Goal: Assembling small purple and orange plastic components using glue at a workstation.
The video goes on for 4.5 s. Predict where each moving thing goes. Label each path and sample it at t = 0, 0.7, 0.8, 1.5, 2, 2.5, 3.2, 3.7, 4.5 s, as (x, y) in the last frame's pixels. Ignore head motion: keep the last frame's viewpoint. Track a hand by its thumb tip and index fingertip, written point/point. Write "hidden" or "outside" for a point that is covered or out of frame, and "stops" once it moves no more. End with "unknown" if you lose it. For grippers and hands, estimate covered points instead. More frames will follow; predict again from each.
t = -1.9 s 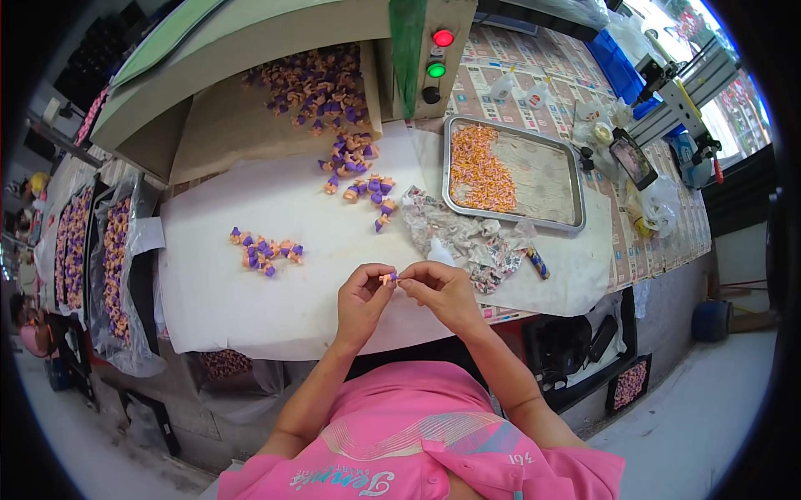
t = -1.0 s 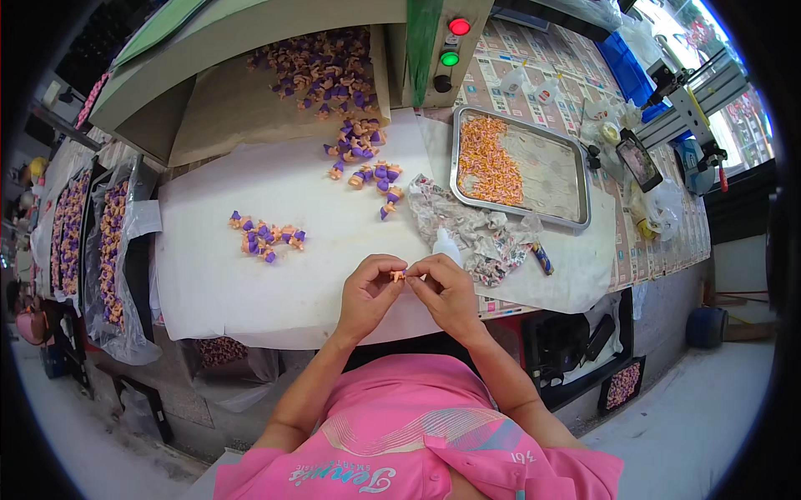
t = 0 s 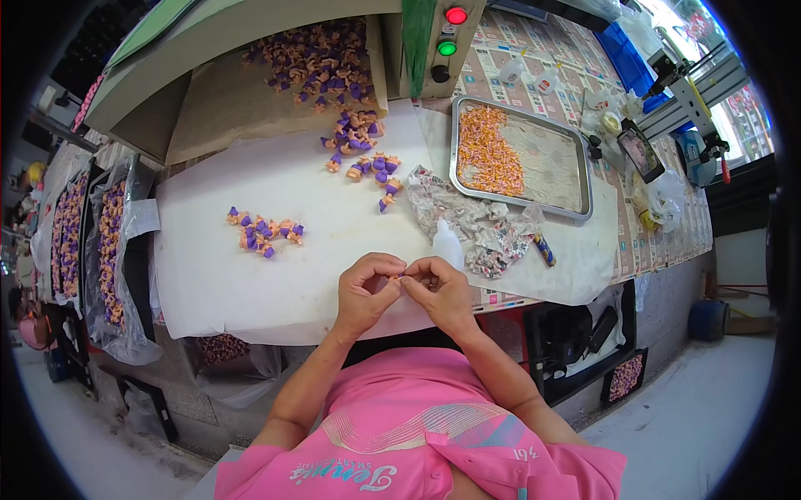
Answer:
white plastic glue bottle: (448, 246) (456, 248) (457, 248) (464, 258) (480, 266) (464, 272) (463, 271) (465, 250) (460, 232)
purple and orange toy figure: (399, 276) (322, 262) (311, 258) (303, 244) stops
purple and orange toy figure: (384, 203) (384, 203) (384, 203) (394, 222) (396, 241) (407, 253) (410, 257) stops
left hand: (397, 284)/(400, 272) (329, 258)/(332, 247) (322, 254)/(325, 243) (393, 232)/(394, 212) (404, 250)/(401, 237) (412, 260)/(408, 247) (415, 264)/(411, 248) (421, 264)/(417, 250) (423, 264)/(420, 250)
right hand: (406, 279)/(409, 273) (456, 258)/(464, 242) (453, 258)/(466, 239) (453, 268)/(468, 242) (465, 274)/(484, 254) (454, 281)/(472, 261) (457, 280)/(473, 260) (473, 259)/(491, 249) (511, 165)/(514, 160)

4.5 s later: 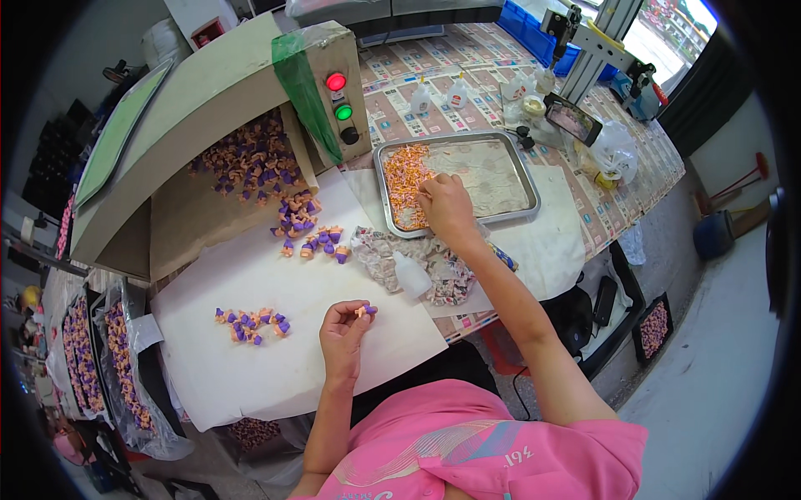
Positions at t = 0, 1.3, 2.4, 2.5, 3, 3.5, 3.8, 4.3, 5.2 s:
purple and orange toy figure: (367, 310) (365, 315) (375, 323) (376, 323) (376, 325) (374, 327) (358, 323) (298, 321) (241, 354)
left hand: (366, 316)/(359, 305) (359, 321)/(355, 310) (367, 331)/(365, 320) (368, 332)/(365, 321) (366, 332)/(365, 324) (363, 336)/(361, 325) (345, 329)/(342, 318) (284, 326)/(283, 318) (280, 282)/(274, 270)
right hand: (423, 196)/(424, 190) (365, 320)/(370, 310) (373, 327)/(382, 316) (374, 328)/(383, 318) (372, 329)/(381, 318) (372, 330)/(374, 317) (373, 328)/(374, 314) (384, 311)/(386, 303) (387, 286)/(398, 260)

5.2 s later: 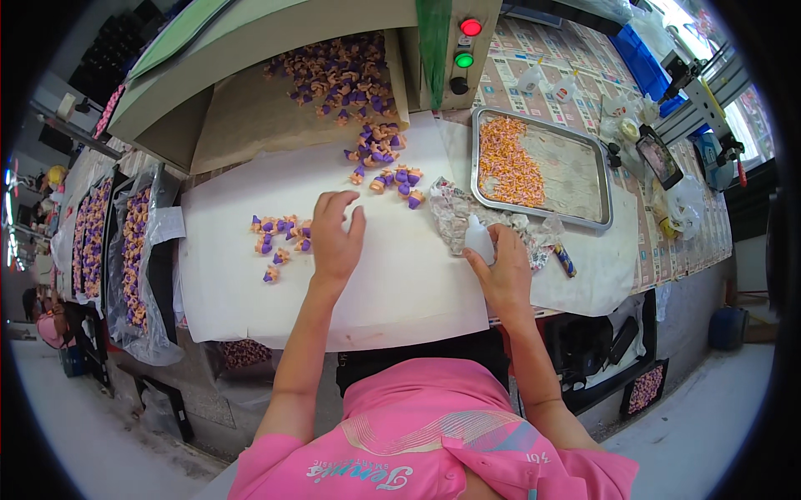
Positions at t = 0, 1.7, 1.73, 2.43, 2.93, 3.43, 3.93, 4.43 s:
white plastic glue bottle: (479, 241) (480, 314) (481, 315) (480, 313) (492, 289) (487, 257) stops
left hand: (358, 212)/(356, 197) (418, 317)/(416, 303) (418, 318)/(416, 303) (420, 317)/(418, 304) stops
right hand: (471, 253)/(492, 231) (458, 342)/(475, 318) (458, 341)/(474, 318) (460, 336)/(474, 316) (485, 308)/(501, 296) (503, 268)/(513, 263) (523, 167)/(524, 157) (516, 183)/(520, 179)

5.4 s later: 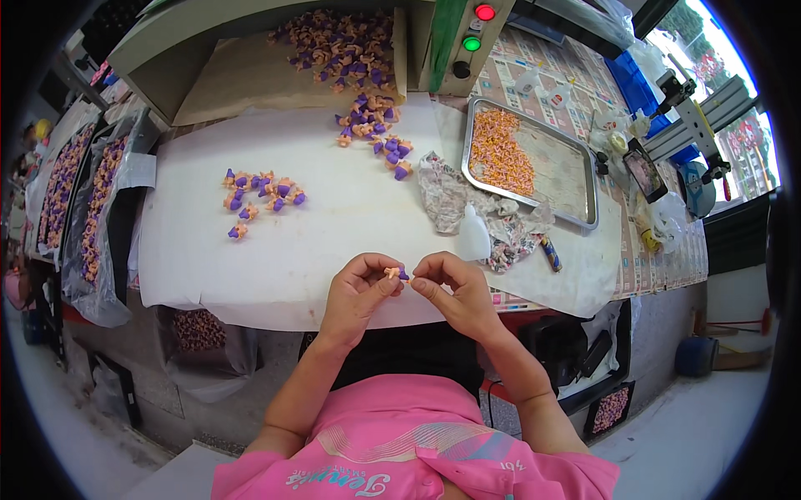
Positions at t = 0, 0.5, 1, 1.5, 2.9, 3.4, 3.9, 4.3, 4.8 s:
white plastic glue bottle: (473, 235) (473, 235) (473, 235) (473, 235) (473, 235) (473, 235) (475, 232) (495, 237) (480, 276)
purple and orange toy figure: (397, 274) (400, 279) (405, 284) (405, 287) (401, 286) (310, 234) (300, 224) stops
purple and orange toy figure: (402, 171) (402, 171) (402, 171) (402, 171) (402, 171) (402, 171) (402, 171) (399, 175) (408, 259)
left hand: (396, 279)/(395, 263) (401, 283)/(401, 268) (406, 286)/(406, 274) (406, 295)/(404, 280) (402, 293)/(400, 279) (315, 237)/(315, 226) (405, 195)/(406, 178) (414, 183)/(415, 165) (417, 261)/(414, 244)
right hand: (415, 285)/(415, 274) (414, 286)/(422, 277) (415, 287)/(423, 278) (413, 289)/(424, 286) (420, 295)/(419, 284) (494, 247)/(500, 236) (476, 240)/(499, 220) (501, 243)/(516, 222) (480, 281)/(491, 255)

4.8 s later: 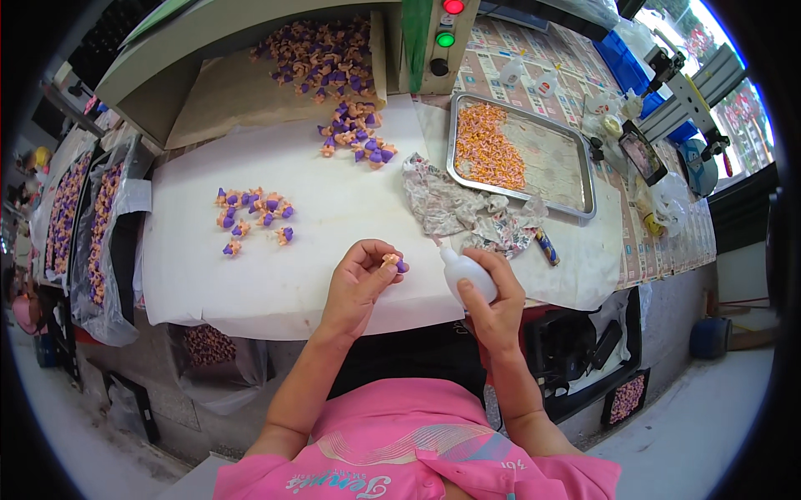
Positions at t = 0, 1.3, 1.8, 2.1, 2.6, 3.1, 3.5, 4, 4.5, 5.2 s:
white plastic glue bottle: (467, 275) (464, 281) (464, 282) (464, 282) (477, 274) (471, 237) (464, 241) stops
tiny orange plastic part: hidden hidden hidden hidden hidden hidden hidden hidden (432, 240) (408, 272)
left hand: (394, 265)/(391, 248) (398, 268)/(396, 255) (399, 269)/(397, 255) (400, 269)/(398, 255) (399, 269)/(397, 255) (408, 271)/(405, 259) (408, 274)/(406, 260) (405, 276)/(403, 261) (397, 273)/(395, 258) (393, 273)/(391, 260)
right hand: (459, 282)/(468, 254) (450, 288)/(467, 267) (449, 291)/(467, 268) (450, 290)/(468, 268) (468, 276)/(482, 263) (465, 239)/(483, 232) (491, 201)/(495, 191) (471, 170)/(474, 166) (438, 243)/(440, 235) (415, 277)/(417, 269)

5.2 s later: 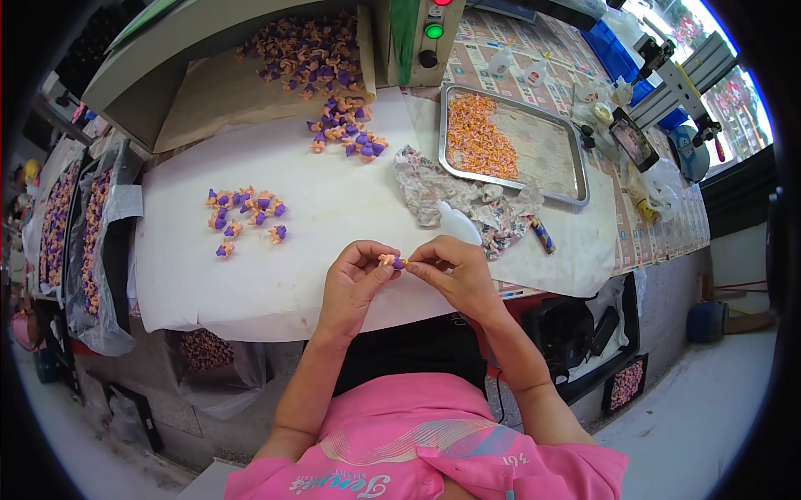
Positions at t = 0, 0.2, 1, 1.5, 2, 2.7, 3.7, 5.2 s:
white plastic glue bottle: (458, 225) (458, 225) (458, 225) (458, 225) (458, 225) (458, 225) (458, 225) (476, 255)
purple and orange toy figure: (392, 261) (392, 263) (401, 268) (412, 277) (411, 279) (412, 278) (407, 275) hidden
left hand: (391, 264)/(388, 251) (392, 266)/(391, 252) (403, 273)/(402, 259) (415, 284)/(415, 271) (412, 284)/(411, 274) (409, 288)/(409, 277) (405, 287)/(404, 275) (379, 159)/(378, 141)
right hand: (413, 267)/(415, 260) (412, 269)/(414, 261) (419, 274)/(421, 269) (430, 282)/(432, 276) (423, 285)/(426, 277) (421, 287)/(426, 281) (421, 284)/(421, 275) (468, 263)/(480, 240)

